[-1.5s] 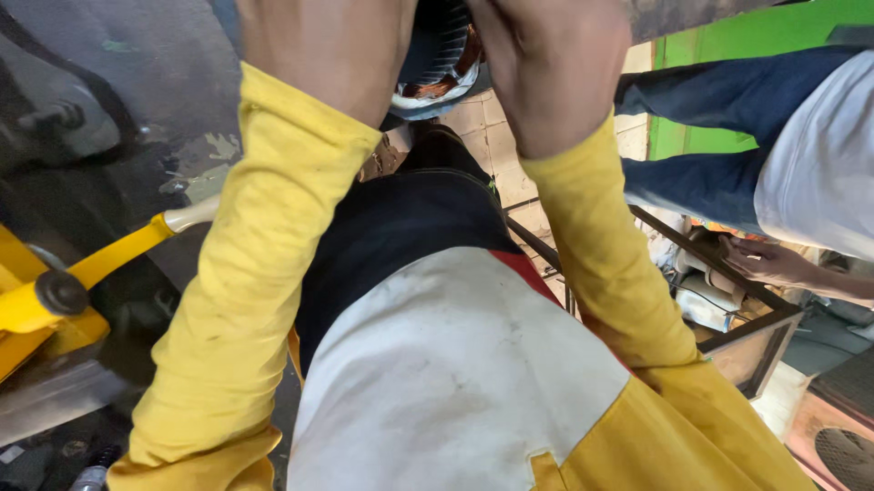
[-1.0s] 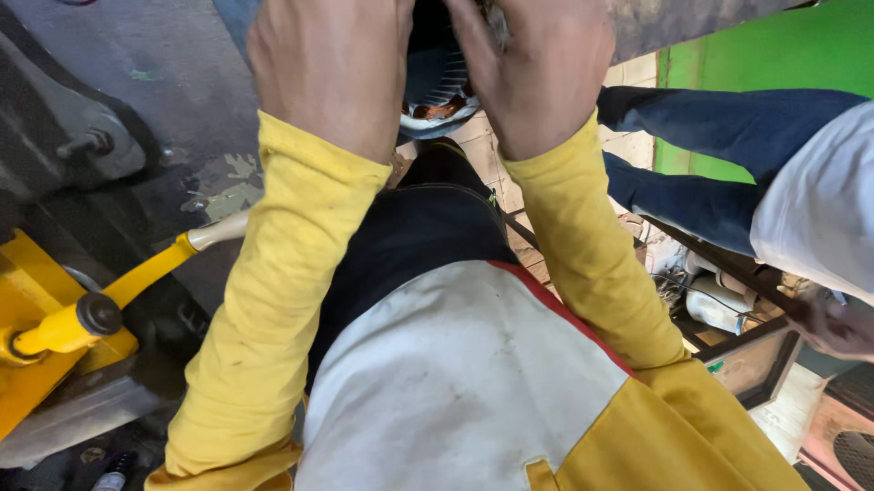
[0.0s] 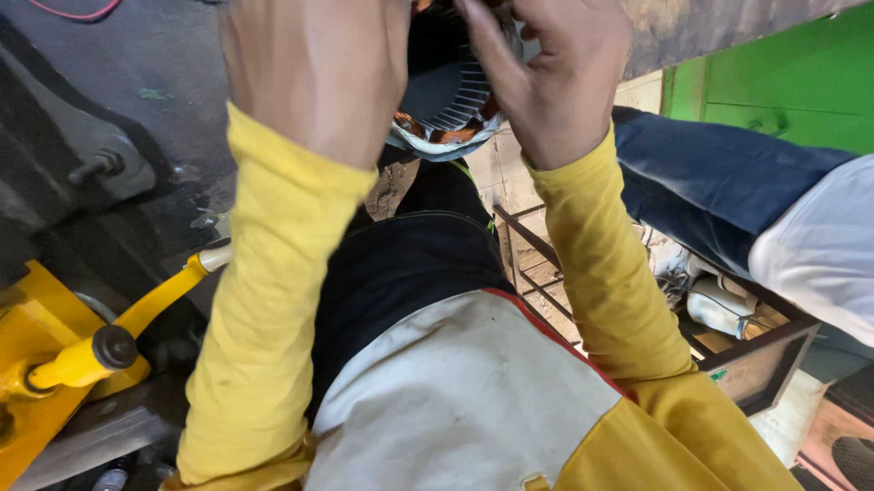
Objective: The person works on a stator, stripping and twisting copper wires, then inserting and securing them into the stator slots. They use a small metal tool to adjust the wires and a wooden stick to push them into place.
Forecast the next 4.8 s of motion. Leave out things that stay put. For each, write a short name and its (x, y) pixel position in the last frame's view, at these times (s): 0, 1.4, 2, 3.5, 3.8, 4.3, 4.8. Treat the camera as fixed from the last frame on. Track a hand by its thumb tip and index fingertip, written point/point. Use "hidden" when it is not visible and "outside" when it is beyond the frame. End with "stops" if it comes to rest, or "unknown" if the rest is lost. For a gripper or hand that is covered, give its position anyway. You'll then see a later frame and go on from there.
left hand: outside outside outside (475, 200)/(468, 158) (540, 162)/(560, 143) (485, 325)/(475, 303) (337, 239)/(326, 209)
right hand: (474, 13)/outside (496, 9)/outside (472, 25)/outside (809, 122)/(813, 95) (641, 239)/(643, 214) (564, 252)/(545, 240) outside

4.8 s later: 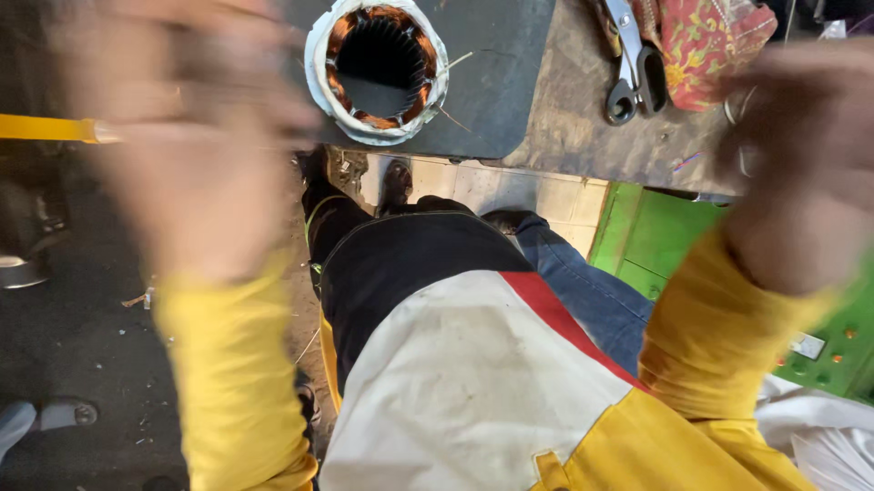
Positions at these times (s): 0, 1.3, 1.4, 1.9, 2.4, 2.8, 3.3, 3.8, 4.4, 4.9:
red and yellow patterned rag: (710, 49) (710, 49) (710, 49) (710, 49) outside outside outside (693, 28) stops
black-handled scissors: (631, 57) (631, 57) (631, 57) outside outside outside outside outside outside outside
left hand: (268, 40)/(268, 19) (348, 72)/(357, 29) (353, 83)/(365, 42) (483, 126)/(493, 130) (406, 113)/(415, 118) outside (722, 8)/outside outside outside outside

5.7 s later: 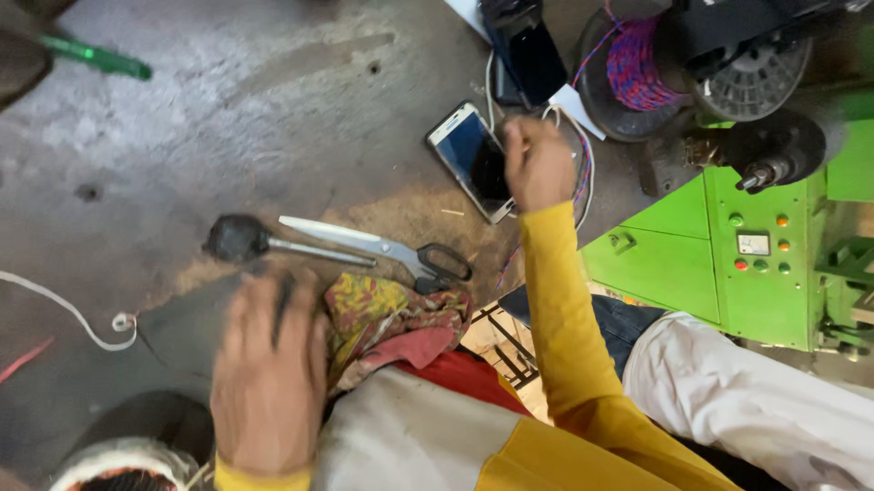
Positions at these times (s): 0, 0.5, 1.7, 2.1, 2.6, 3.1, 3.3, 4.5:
left hand: (316, 337)/(306, 289) outside outside outside outside outside outside outside
right hand: (503, 123)/(508, 114) (554, 124)/(557, 116) outside outside outside outside outside outside

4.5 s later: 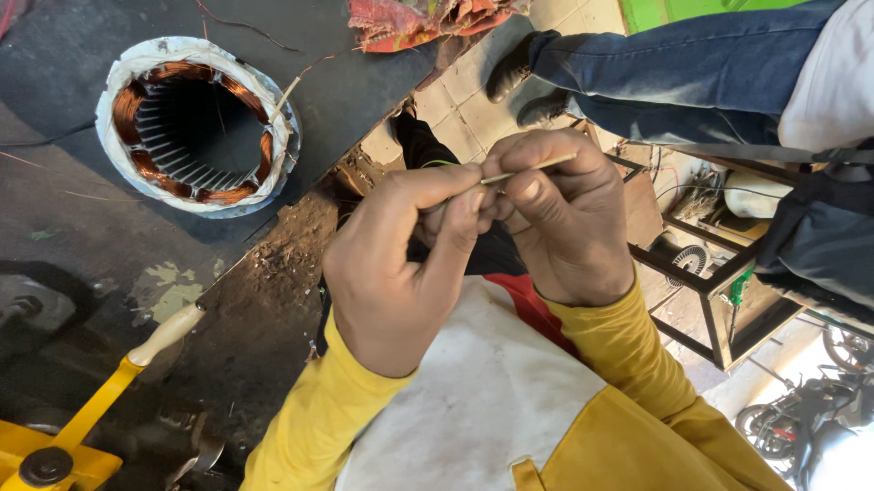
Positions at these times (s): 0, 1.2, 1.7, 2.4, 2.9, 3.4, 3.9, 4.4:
thin cream insulating sleeve: (530, 168) (483, 176) (462, 168) (417, 174) (394, 144) (393, 136) (395, 135) hidden
left hand: (473, 193)/(465, 174) (415, 192)/(408, 169) (391, 204)/(369, 179) (324, 184)/(319, 155) (318, 175)/(307, 147) (321, 178)/(315, 153) (319, 173)/(312, 150) (361, 214)/(349, 184)
right hand: (532, 182)/(519, 169) (477, 183)/(475, 164) (448, 183)/(448, 161) (402, 177)/(407, 165) (380, 153)/(391, 139) (384, 143)/(391, 132) (375, 145)/(384, 133) (383, 192)/(388, 193)

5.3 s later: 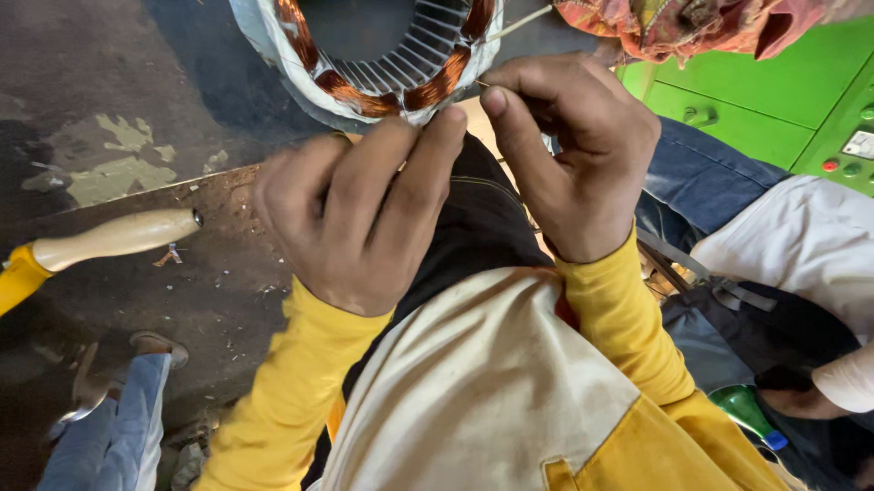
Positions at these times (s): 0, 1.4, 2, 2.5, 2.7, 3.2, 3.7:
thin cream insulating sleeve: hidden (552, 146) hidden hidden hidden (486, 139) (491, 137)
left hand: (430, 156)/(445, 125) (465, 149)/(494, 92) (460, 145)/(506, 110) (457, 143)/(500, 111) (452, 154)/(494, 121) (488, 171)/(513, 125) (475, 162)/(495, 124)
right hand: (494, 90)/(504, 88) (534, 151)/(537, 119) (557, 143)/(568, 141) (541, 135)/(557, 131) (538, 136)/(548, 132) (548, 191)/(556, 187) (554, 189)/(563, 187)

